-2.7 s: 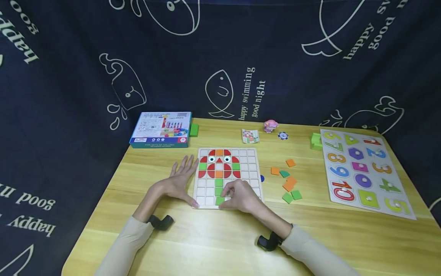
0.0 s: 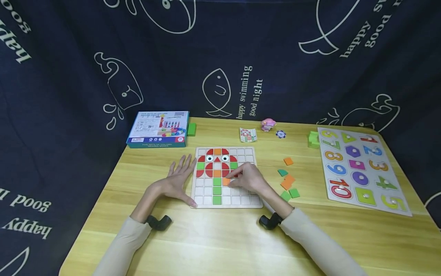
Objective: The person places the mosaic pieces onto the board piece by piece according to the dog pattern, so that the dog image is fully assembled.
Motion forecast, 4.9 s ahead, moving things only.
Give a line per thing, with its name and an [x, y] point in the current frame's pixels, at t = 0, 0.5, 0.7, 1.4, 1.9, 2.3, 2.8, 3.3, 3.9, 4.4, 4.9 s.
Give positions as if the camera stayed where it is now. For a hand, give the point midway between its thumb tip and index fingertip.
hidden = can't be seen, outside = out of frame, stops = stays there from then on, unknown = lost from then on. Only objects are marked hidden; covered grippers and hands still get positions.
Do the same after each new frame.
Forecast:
orange square tile: [288, 161] [288, 161] [288, 161] [280, 162] [277, 162] [267, 162] [236, 180] stops
right hand: [231, 182] [252, 175] [285, 165] [286, 162] [281, 163] [271, 164] [240, 181] [240, 182] [251, 177] [295, 182] [295, 180]

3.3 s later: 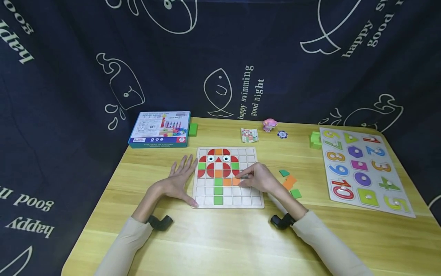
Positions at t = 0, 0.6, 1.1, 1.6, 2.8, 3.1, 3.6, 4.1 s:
orange square tile: [291, 180] [291, 180] [291, 180] [290, 179] [227, 190] stops
right hand: [241, 182] [252, 177] [297, 182] [296, 180] [233, 192] [232, 193] [242, 184] [284, 185]

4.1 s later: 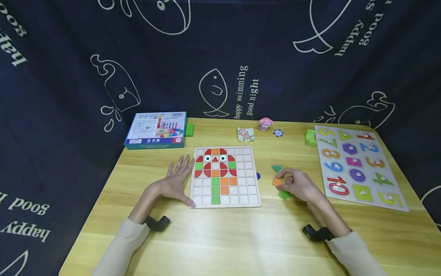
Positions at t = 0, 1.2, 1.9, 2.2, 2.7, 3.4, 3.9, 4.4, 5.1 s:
orange square tile: [277, 182] [235, 189] stops
teal quarter-circle tile: [276, 168] [276, 168] [276, 168] [276, 168] [275, 167] [273, 169] [249, 175] [241, 181] [240, 181]
right hand: [281, 183] [240, 192] [238, 192] [236, 191] [279, 166] [278, 171] [255, 177] [247, 183] [246, 183]

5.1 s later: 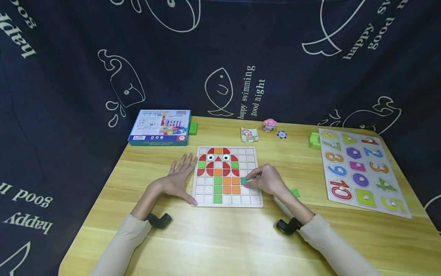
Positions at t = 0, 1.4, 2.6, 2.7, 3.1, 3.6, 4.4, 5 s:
light green square tile: hidden [286, 195] [247, 190] stops
light green square tile: [295, 192] [295, 192] [295, 192] [295, 192] [295, 192] [295, 192] [279, 189] [244, 199]
right hand: [249, 184] [289, 197] [252, 192] [252, 192] [250, 192] [299, 192] [283, 191] [248, 201]

